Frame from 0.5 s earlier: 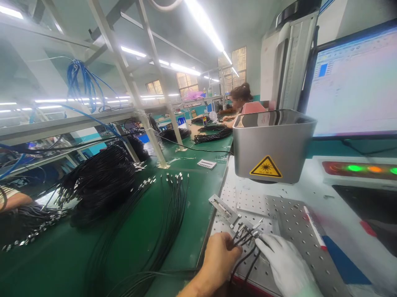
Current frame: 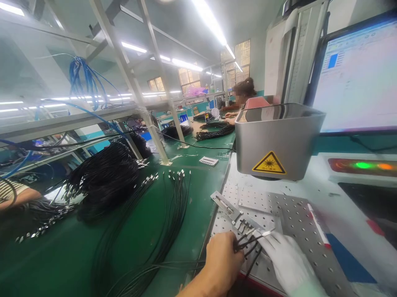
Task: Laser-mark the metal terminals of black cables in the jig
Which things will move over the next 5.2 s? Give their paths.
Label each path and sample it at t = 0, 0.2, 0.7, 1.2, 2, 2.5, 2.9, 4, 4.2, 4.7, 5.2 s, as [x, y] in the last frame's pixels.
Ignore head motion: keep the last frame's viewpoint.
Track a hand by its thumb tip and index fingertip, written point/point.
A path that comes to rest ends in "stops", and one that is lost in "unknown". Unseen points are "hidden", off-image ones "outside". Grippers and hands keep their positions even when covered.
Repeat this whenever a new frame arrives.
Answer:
left hand: [238, 254]/[237, 254] [242, 253]/[236, 256] [247, 239]/[240, 242] [246, 235]/[240, 238] [229, 234]/[223, 244] [228, 247]/[224, 257] [233, 250]/[225, 257] [249, 235]/[241, 239] [248, 234]/[242, 237] [248, 242]/[234, 237] [230, 236]/[228, 240]
right hand: [276, 248]/[255, 236] [273, 246]/[253, 236] [274, 235]/[255, 235] [259, 226]/[256, 224] [258, 225]/[256, 224] [257, 225]/[255, 224] [256, 226]/[254, 227] [256, 224]/[254, 227] [255, 224]/[255, 226] [252, 222]/[256, 226] [251, 221]/[254, 224]

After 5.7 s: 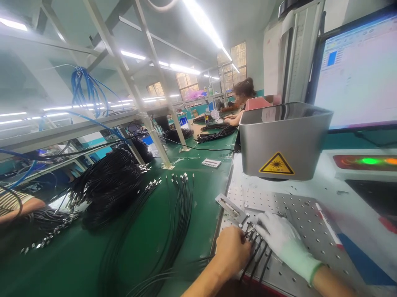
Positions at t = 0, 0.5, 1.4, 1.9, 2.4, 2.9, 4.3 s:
left hand: [245, 245]/[247, 251] [251, 236]/[244, 242] [234, 236]/[238, 235] [247, 243]/[243, 235] [246, 242]/[245, 236] [240, 239]/[246, 236] [247, 242]/[247, 242]
right hand: [258, 224]/[258, 225] [255, 221]/[259, 223] [255, 220]/[259, 224] [256, 220]/[260, 225] [253, 218]/[259, 223] [253, 216]/[259, 223] unknown

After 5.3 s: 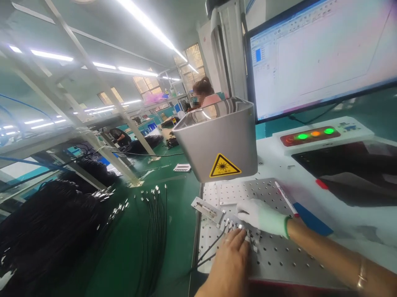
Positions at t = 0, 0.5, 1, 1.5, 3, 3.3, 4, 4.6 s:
bunch of black cables with metal terminals: [233, 243] [233, 248] [237, 253] [233, 239] hidden [235, 239] [238, 245] [240, 249]
left hand: [250, 260]/[251, 245] [249, 265]/[252, 243] [233, 246]/[241, 249] [236, 253]/[237, 251] unknown

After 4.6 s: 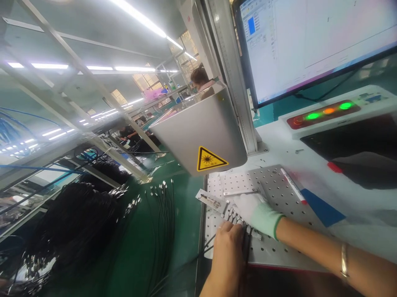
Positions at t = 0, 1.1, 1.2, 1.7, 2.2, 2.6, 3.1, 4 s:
bunch of black cables with metal terminals: [243, 237] [245, 240] [244, 237] [240, 243] [242, 238] [243, 237] [235, 240] [234, 236]
left hand: [237, 231]/[243, 239] [241, 239]/[245, 233] [240, 241]/[246, 234] [226, 235]/[230, 232] [229, 238]/[232, 233] [240, 241]/[237, 225] [220, 233]/[222, 231] [218, 233]/[223, 228]
right hand: [235, 205]/[240, 207] [239, 206]/[239, 198] [237, 208]/[239, 200] [236, 209]/[242, 209] [237, 210]/[241, 208] [236, 208]/[241, 208] [231, 207]/[239, 208] [227, 207]/[236, 207]

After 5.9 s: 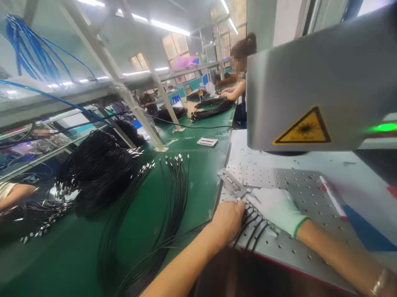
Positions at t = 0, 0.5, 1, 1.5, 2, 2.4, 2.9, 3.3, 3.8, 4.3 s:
bunch of black cables with metal terminals: [248, 229] [250, 232] [255, 231] [255, 230] [252, 230] [252, 227] [254, 227] [250, 223] [245, 219] [249, 216]
left hand: [235, 218]/[240, 216] [240, 217]/[237, 211] [244, 232]/[241, 218] [244, 226]/[243, 217] [238, 231]/[243, 226] [240, 230]/[244, 233] [243, 226]/[247, 220] [256, 235]/[256, 230] [262, 236]/[265, 226] [262, 234]/[264, 224]
right hand: [250, 199]/[256, 204] [252, 197]/[256, 205] [249, 200]/[256, 204] [249, 197]/[255, 202] [250, 196]/[254, 200] [250, 194]/[253, 200] [249, 196]/[255, 199] [251, 196]/[255, 201] [248, 197]/[254, 196] [248, 197]/[251, 191]

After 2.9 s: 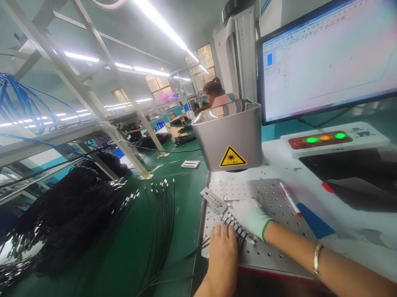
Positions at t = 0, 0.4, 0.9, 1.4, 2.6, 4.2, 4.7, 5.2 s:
bunch of black cables with metal terminals: [238, 237] [234, 234] [229, 231] [232, 228] [236, 241] [228, 244] hidden hidden
metal jig with hinged lid: [230, 215] [231, 213] [229, 215] [230, 213] [230, 213] [238, 221] [242, 212] [242, 209]
left hand: [229, 239]/[232, 232] [240, 245]/[241, 240] [244, 244]/[247, 234] [245, 242]/[246, 232] [229, 242]/[235, 231] [209, 275]/[208, 251] unknown
right hand: [231, 207]/[237, 210] [232, 207]/[238, 212] [230, 209]/[236, 207] [230, 209]/[233, 202] [231, 209]/[238, 211] [248, 239]/[245, 228] [268, 224]/[251, 216] [270, 216]/[254, 209]

